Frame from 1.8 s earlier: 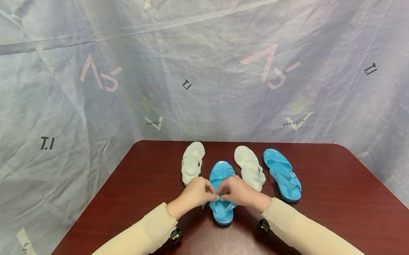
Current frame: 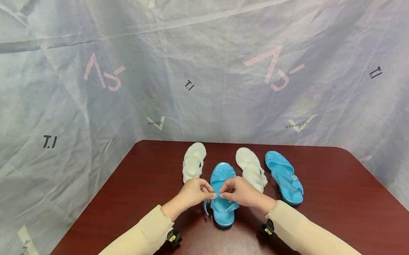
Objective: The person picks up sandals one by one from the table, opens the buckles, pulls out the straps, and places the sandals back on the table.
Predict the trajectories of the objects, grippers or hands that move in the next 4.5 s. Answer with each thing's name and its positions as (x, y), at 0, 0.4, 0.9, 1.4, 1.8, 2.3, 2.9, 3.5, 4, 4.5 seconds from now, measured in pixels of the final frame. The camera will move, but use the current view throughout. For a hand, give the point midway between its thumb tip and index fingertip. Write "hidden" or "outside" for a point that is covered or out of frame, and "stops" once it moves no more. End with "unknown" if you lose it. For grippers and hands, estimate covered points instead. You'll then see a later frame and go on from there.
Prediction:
right hand: (221, 197) (221, 196) (222, 196) (225, 195) (227, 195) (228, 195) (232, 193) (235, 192) (238, 193) (241, 193)

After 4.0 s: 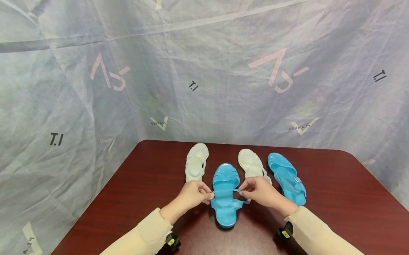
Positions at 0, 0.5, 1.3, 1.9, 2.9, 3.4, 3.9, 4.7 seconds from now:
blue plastic sandal: (226, 196) (226, 196) (226, 195) (226, 195) (226, 195) (225, 193) (225, 191) (224, 182)
left hand: (213, 197) (212, 196) (211, 198) (215, 197) (220, 204) (220, 202) (219, 200) (219, 191)
right hand: (241, 194) (244, 194) (243, 176) (238, 187) (236, 203) (235, 201) (233, 199) (232, 190)

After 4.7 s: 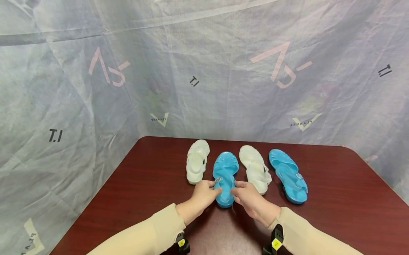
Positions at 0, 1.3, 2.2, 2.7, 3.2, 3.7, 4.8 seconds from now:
blue plastic sandal: (225, 179) (225, 174) (225, 172) (225, 170) (225, 168) (224, 167) (224, 164)
left hand: (220, 188) (221, 182) (221, 180) (221, 178) (222, 176) (222, 174) (220, 170)
right hand: (233, 187) (233, 182) (233, 178) (232, 176) unknown

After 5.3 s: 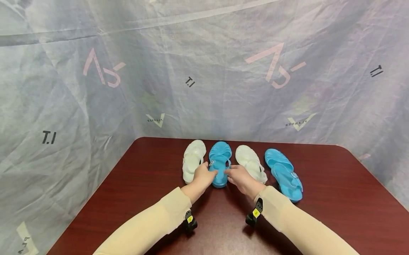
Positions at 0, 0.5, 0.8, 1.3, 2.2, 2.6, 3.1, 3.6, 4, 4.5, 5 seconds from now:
left hand: (213, 166) (215, 161) (217, 159) (224, 159) (244, 162) (247, 168) (251, 173) (252, 173) (250, 175) (252, 177) (252, 180)
right hand: (228, 169) (235, 163) (238, 163) (243, 161) (262, 158) (264, 163) (264, 168) (260, 171) (260, 172) (261, 175) (261, 178)

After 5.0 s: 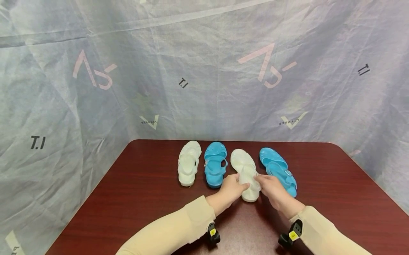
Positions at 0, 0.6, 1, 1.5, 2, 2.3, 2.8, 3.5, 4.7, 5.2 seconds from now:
white plastic sandal: (246, 175) (247, 178) (247, 181) (248, 184) (249, 186) (249, 187) stops
left hand: (247, 180) (246, 184) (248, 185) (250, 188) (248, 191) (249, 192) (253, 195) (250, 186) (262, 185) (264, 187)
right hand: (256, 177) (256, 181) (257, 183) (258, 186) (259, 188) (259, 189) (260, 191) (262, 191) (266, 199) (266, 200)

